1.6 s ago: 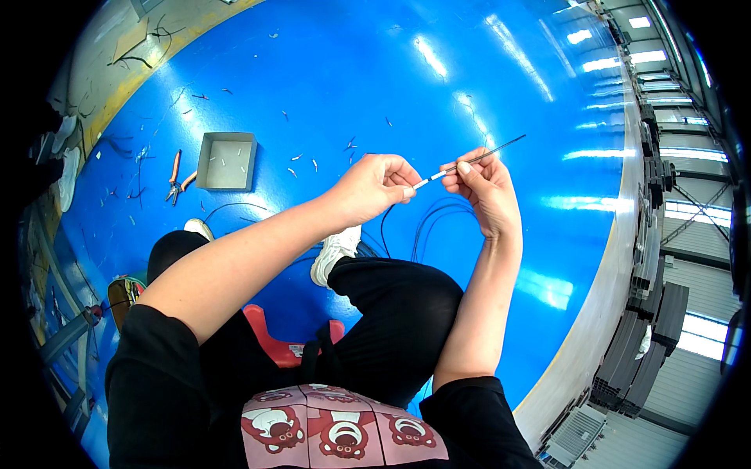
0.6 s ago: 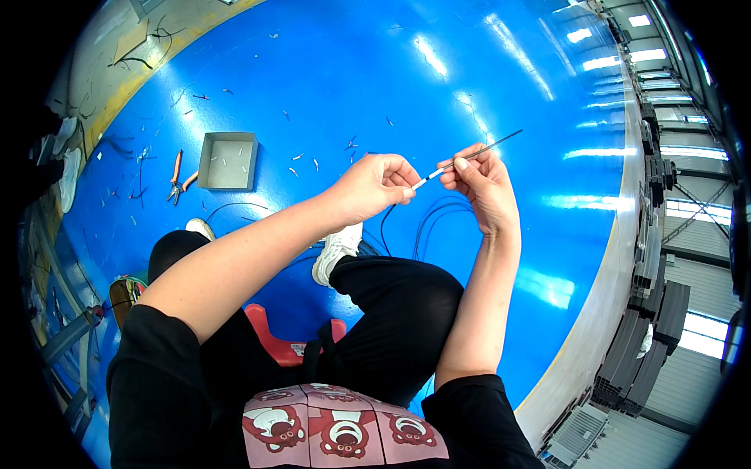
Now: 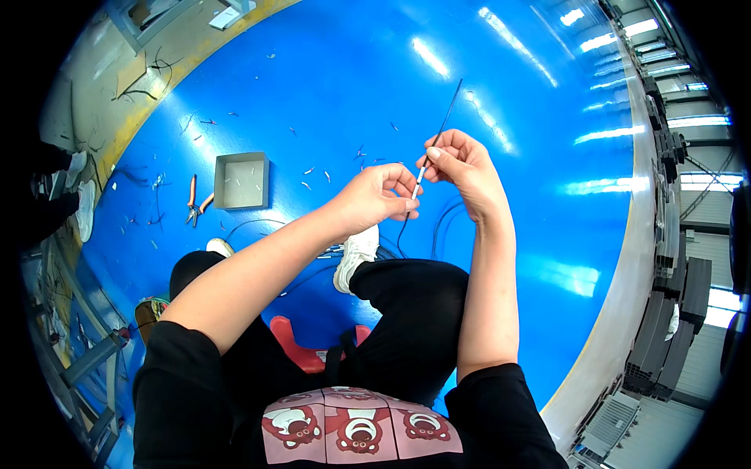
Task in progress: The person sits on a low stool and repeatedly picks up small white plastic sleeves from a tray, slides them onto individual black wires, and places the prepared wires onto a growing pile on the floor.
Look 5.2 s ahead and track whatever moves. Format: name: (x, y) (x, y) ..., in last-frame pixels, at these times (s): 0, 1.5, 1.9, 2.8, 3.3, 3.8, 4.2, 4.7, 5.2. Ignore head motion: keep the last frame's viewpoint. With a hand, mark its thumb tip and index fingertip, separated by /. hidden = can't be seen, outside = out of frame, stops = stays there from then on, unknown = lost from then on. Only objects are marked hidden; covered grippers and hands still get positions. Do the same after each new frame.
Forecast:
black wire with white sleeves: (418, 183) (362, 184) (363, 191) (308, 217) (288, 223) stops
black wire: hidden hidden hidden hidden (436, 239) (434, 185) (400, 186) (339, 188) (322, 176)
short white plastic sleeve: hidden hidden hidden hidden hidden hidden hidden (252, 177) (294, 172)
left hand: (415, 201)/(415, 194) (328, 153)/(333, 146) (338, 164)/(339, 163) (274, 219)/(275, 220) (290, 255)/(293, 261) (313, 206)/(315, 208) (242, 187)/(242, 184) (253, 176)/(249, 177) (288, 170)/(289, 168)
right hand: (429, 145)/(427, 145) (372, 202)/(377, 194) (372, 202)/(376, 194) (375, 231)/(374, 227) (429, 224)/(439, 219) (428, 171)/(431, 170) (370, 172)/(375, 160) (335, 185)/(338, 190) (326, 181)/(323, 175)

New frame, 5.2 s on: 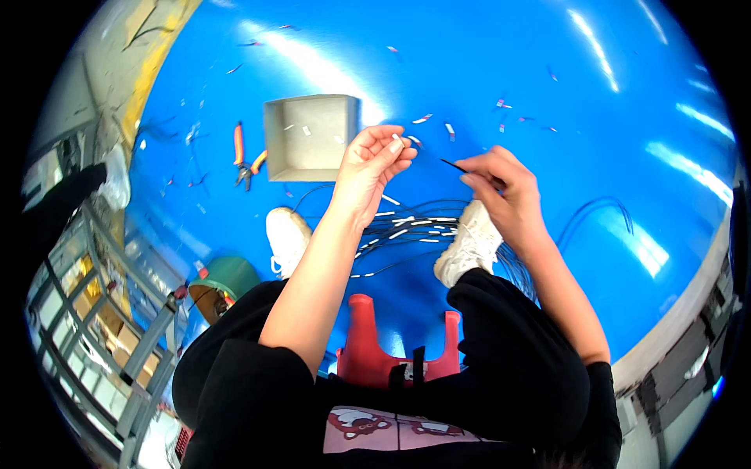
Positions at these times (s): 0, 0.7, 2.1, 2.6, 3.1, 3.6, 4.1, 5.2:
black wire: (460, 169) (469, 173) (485, 185) (491, 185) (503, 157) (503, 169) (516, 157) (489, 172)
short white plastic sleeve: (406, 142) (449, 162) (491, 190) (496, 188) (507, 164) (509, 176) (513, 154) (495, 177)
white plastic sleeve: (420, 121) (420, 121) (421, 118) (428, 125) (478, 158) (473, 166) (466, 174) (469, 162)
short red and black wire offcut: (428, 116) (428, 116) (424, 115) (430, 119) (477, 150) (494, 140) (510, 131) (510, 131)
left hand: (396, 139)/(396, 132) (442, 157)/(444, 154) (429, 139)/(425, 134) (425, 125)/(425, 126) (470, 161)/(475, 165) (499, 193)/(500, 198) (456, 168)/(459, 168) (457, 157)/(460, 156)
right hand: (467, 179)/(462, 168) (479, 183)/(478, 179) (493, 199)/(493, 194) (497, 197)/(497, 191) (505, 172)/(501, 165) (509, 180)/(510, 185) (515, 165)/(516, 153) (500, 188)/(502, 183)

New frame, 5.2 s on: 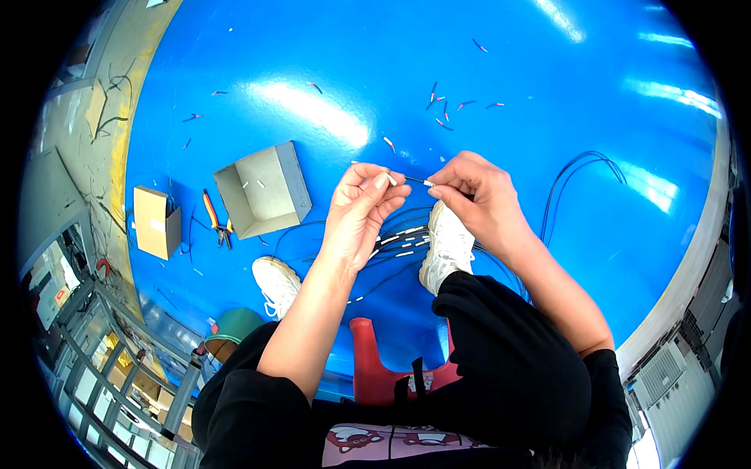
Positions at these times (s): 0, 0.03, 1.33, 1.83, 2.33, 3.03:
black wire: (420, 181) (419, 181) (435, 197) (437, 197) (437, 197) (448, 200)
short white plastic sleeve: (428, 183) (428, 183) (471, 202) (472, 202) (472, 201) hidden
white plastic sleeve: (391, 179) (390, 181) (423, 196) (419, 192) (419, 192) (426, 195)
left hand: (382, 176)/(385, 173) (388, 177)/(392, 174) (411, 192)/(415, 191) (394, 183)/(397, 181) (393, 180)/(398, 184) (403, 186)/(405, 186)
right hand: (436, 193)/(437, 187) (437, 193)/(438, 187) (444, 203)/(447, 188) (442, 200)/(448, 185) (440, 204)/(438, 192) (423, 210)/(419, 190)

